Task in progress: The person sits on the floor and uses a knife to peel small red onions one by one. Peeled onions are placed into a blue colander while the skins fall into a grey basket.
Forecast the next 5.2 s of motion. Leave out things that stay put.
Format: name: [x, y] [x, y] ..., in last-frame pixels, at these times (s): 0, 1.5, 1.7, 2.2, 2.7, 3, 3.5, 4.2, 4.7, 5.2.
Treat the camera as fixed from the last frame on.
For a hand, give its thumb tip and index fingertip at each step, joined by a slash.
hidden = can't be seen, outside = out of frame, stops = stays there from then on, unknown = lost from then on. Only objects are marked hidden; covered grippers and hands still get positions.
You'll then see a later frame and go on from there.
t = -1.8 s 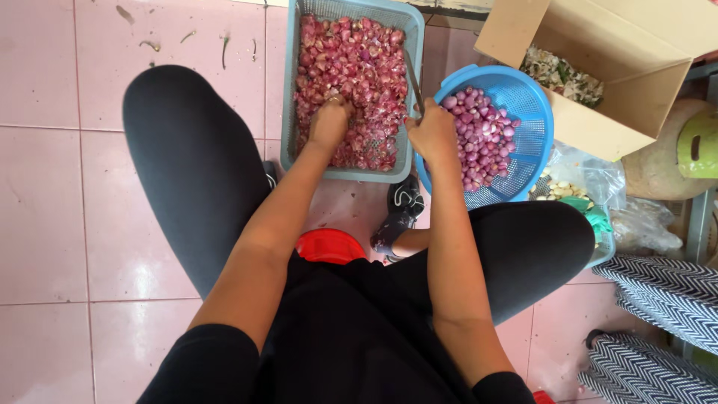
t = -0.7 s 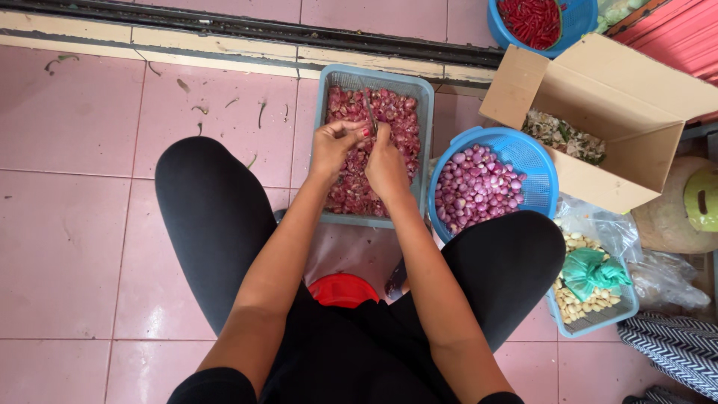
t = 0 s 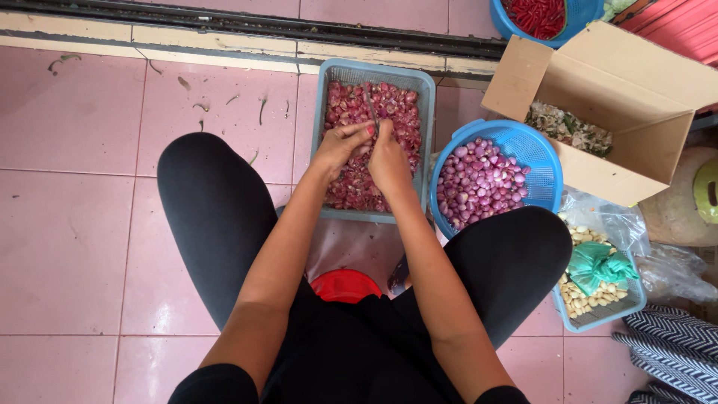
kitchen knife: [374, 117] [398, 127] [407, 129] [400, 119] [404, 119] [415, 118] [393, 121] [373, 126] [379, 123] [378, 122]
small red onion: [369, 130] [391, 144] [394, 147] [383, 135] [385, 138] [380, 137] [373, 127] [367, 130] [372, 131] [365, 131]
left hand: [366, 130]/[372, 127] [391, 145]/[393, 136] [394, 148]/[398, 138] [375, 135]/[379, 125] [377, 139]/[383, 128] [371, 136]/[378, 125] [366, 131]/[372, 117] [365, 134]/[364, 120] [366, 134]/[367, 120] [360, 130]/[366, 123]
right hand: [377, 143]/[381, 128] [397, 155]/[405, 141] [402, 156]/[407, 143] [392, 142]/[398, 137] [395, 139]/[398, 137] [405, 137]/[410, 135] [391, 145]/[398, 132] [374, 148]/[385, 127] [382, 151]/[390, 126] [386, 153]/[388, 126]

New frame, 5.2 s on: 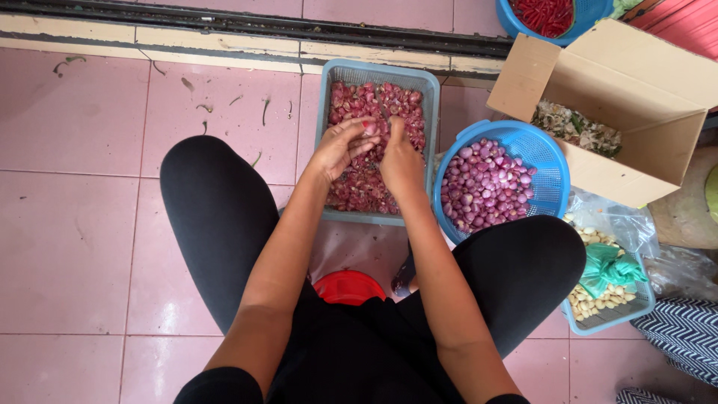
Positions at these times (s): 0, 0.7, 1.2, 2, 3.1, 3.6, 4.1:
kitchen knife: [384, 118] [372, 115] [372, 112] [374, 110] [364, 109] [352, 97] [345, 89]
small red onion: [370, 127] [364, 117] [366, 125] [354, 116] [359, 121] [350, 111] [342, 106]
left hand: [365, 126]/[372, 119] [356, 118]/[363, 108] [361, 127]/[365, 119] [346, 117]/[352, 109] [355, 124]/[356, 112] [345, 117]/[344, 104] [339, 111]/[338, 101]
right hand: [392, 149]/[394, 121] [374, 139]/[382, 117] [375, 143]/[379, 118] [374, 140]/[381, 119] [369, 142]/[372, 119] [357, 130]/[362, 104] [350, 122]/[359, 98]

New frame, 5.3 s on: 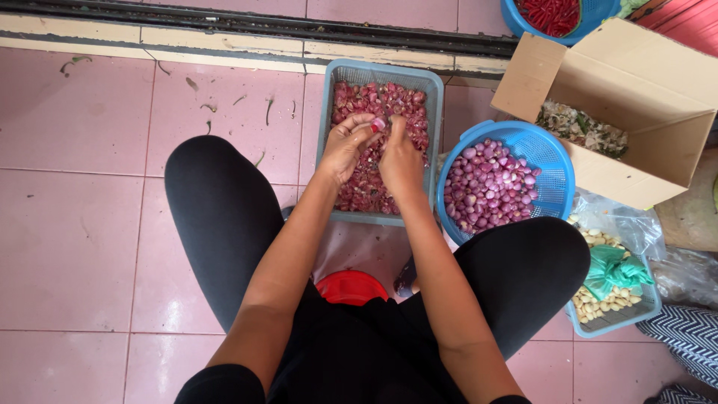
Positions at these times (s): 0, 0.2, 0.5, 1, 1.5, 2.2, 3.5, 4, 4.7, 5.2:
kitchen knife: [387, 114] [393, 116] [385, 114] [384, 115] [388, 115] [383, 114] [389, 124] [384, 128] [397, 127] [403, 134]
small red onion: [378, 125] [376, 124] [376, 122] [375, 123] [381, 129] [376, 124] [379, 133] [378, 136] [387, 139] [379, 136]
left hand: [372, 127]/[372, 118] [371, 126]/[372, 115] [370, 126]/[371, 113] [370, 127]/[371, 114] [373, 132]/[375, 120] [368, 126]/[371, 116] [374, 136]/[378, 124] [375, 141]/[374, 128] [380, 143]/[381, 126] [375, 138]/[381, 127]
right hand: [390, 145]/[394, 120] [392, 144]/[401, 120] [385, 143]/[390, 117] [383, 143]/[392, 120] [392, 146]/[397, 122] [383, 145]/[388, 121] [394, 155]/[397, 131] [390, 160]/[391, 131] [398, 160]/[401, 136] [406, 165]/[412, 147]

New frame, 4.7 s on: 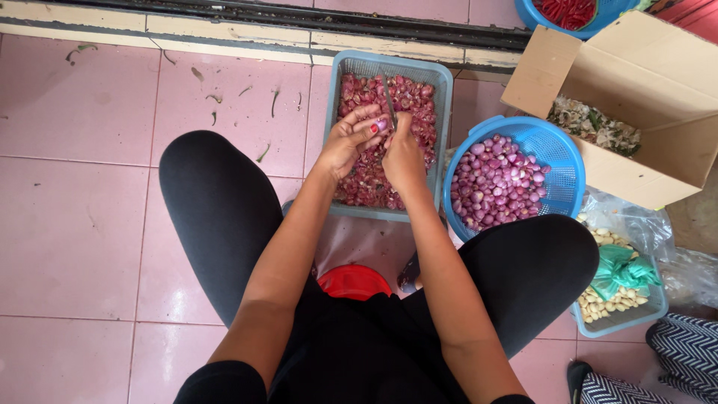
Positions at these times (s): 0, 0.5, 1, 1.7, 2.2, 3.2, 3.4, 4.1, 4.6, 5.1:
kitchen knife: [392, 110] [399, 119] [380, 115] [387, 119] [394, 122] [413, 125] [408, 139] [467, 157] [444, 151] [438, 149]
small red onion: [381, 123] [374, 120] [377, 127] [383, 126] [381, 126] [389, 140] [399, 155] hidden hidden hidden
left hand: [373, 126]/[375, 109] [369, 121]/[375, 110] [374, 130]/[375, 118] [380, 134]/[377, 115] [374, 129]/[377, 119] [383, 140]/[387, 135] [398, 151]/[402, 153] [390, 205]/[390, 200] [394, 208]/[393, 207] [365, 171]/[368, 171]
right hand: [392, 145]/[395, 120] [402, 151]/[409, 133] [387, 145]/[393, 122] [393, 147]/[397, 121] [396, 145]/[406, 129] [406, 149]/[417, 125] [404, 162]/[411, 148] [458, 178]/[468, 168] [439, 175]/[450, 164] [436, 175]/[447, 163]

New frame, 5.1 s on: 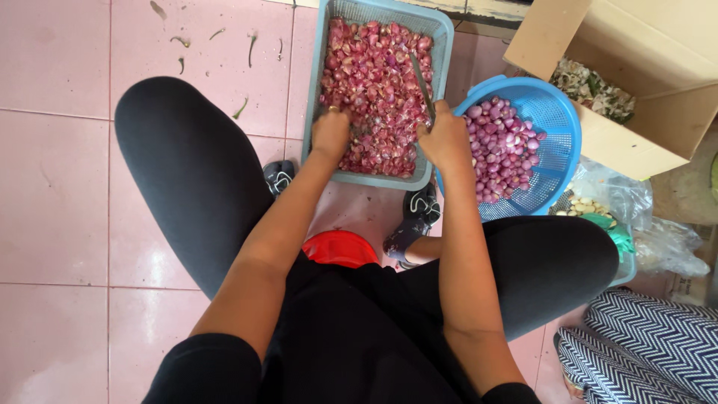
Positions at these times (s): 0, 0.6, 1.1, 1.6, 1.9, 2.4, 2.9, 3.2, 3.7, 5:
kitchen knife: [425, 94] [416, 96] [407, 85] [400, 77] [408, 77] [388, 81] [382, 84] [386, 79] [391, 76] [406, 121]
small red onion: hidden [365, 117] [385, 103] [379, 100] [380, 98] [375, 89] [376, 93] [380, 97] [387, 93] [401, 146]
left hand: [342, 119]/[345, 119] [369, 127]/[364, 120] [380, 106]/[380, 93] [372, 97]/[378, 91] [371, 96]/[378, 88] [373, 91]/[371, 81] [374, 90]/[373, 86] [378, 95]/[381, 90] [378, 97]/[384, 85] [400, 143]/[403, 139]
right hand: [421, 125]/[434, 111] [406, 121]/[412, 109] [389, 107]/[388, 105] [386, 99]/[389, 96] [387, 101]/[389, 102] [394, 109]/[398, 89] [388, 115]/[393, 85] [388, 118]/[393, 97] [395, 113]/[401, 86] [403, 149]/[406, 139]

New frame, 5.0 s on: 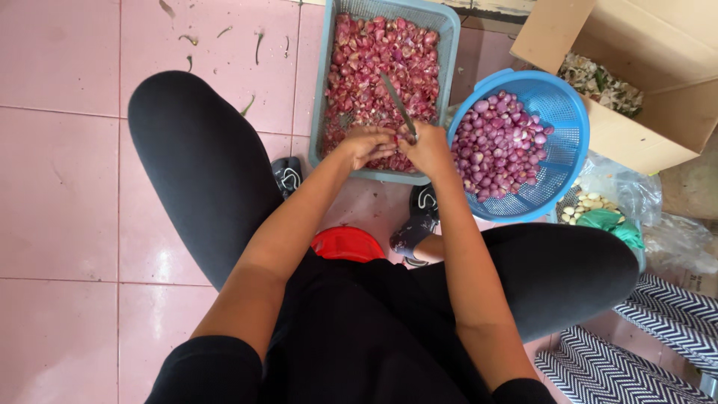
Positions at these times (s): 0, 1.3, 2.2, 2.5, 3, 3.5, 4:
kitchen knife: [403, 112] [447, 101] [433, 97] [427, 95] [419, 93] [411, 79] [387, 65]
small red onion: hidden hidden hidden hidden hidden [373, 90] [383, 78]
left hand: [397, 135]/[400, 131] [348, 114]/[346, 112] [360, 139]/[362, 135] [358, 133]/[361, 127] [380, 108]/[383, 108] [371, 87]/[375, 80] [379, 79]/[380, 71]
right hand: [400, 142]/[403, 130] [438, 131]/[447, 124] [425, 129]/[437, 120] [417, 124]/[432, 117] [411, 121]/[425, 116] [412, 103]/[420, 87] [393, 101]/[401, 68]

